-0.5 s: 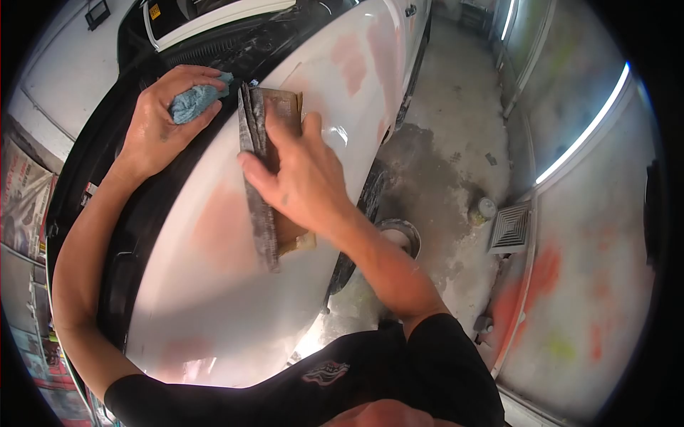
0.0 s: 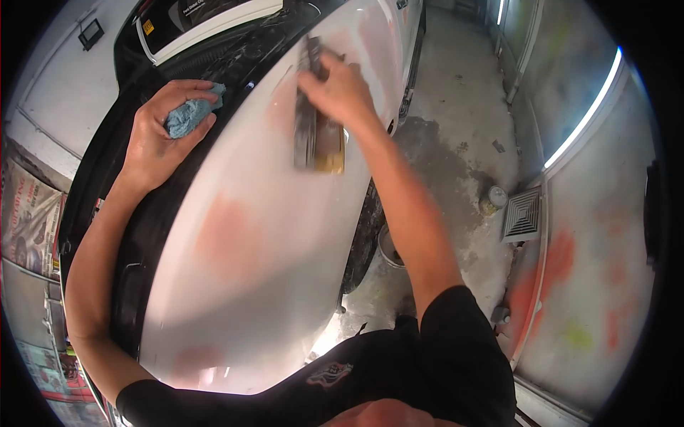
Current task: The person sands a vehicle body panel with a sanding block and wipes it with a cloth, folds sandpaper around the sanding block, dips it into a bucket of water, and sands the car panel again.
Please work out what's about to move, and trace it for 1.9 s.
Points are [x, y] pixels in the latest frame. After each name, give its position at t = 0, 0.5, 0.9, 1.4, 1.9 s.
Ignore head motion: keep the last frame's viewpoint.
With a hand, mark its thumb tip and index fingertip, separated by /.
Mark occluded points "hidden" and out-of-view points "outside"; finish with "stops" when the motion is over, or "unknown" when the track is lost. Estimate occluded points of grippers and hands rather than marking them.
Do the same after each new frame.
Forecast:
sanding block wrapped in sandpaper: [320, 110] [301, 137] [288, 159] [318, 132] [304, 166]
right hand: [293, 84]/[315, 66] [273, 111]/[292, 83] [261, 145]/[278, 99] [295, 107]/[313, 80] [284, 154]/[306, 112]

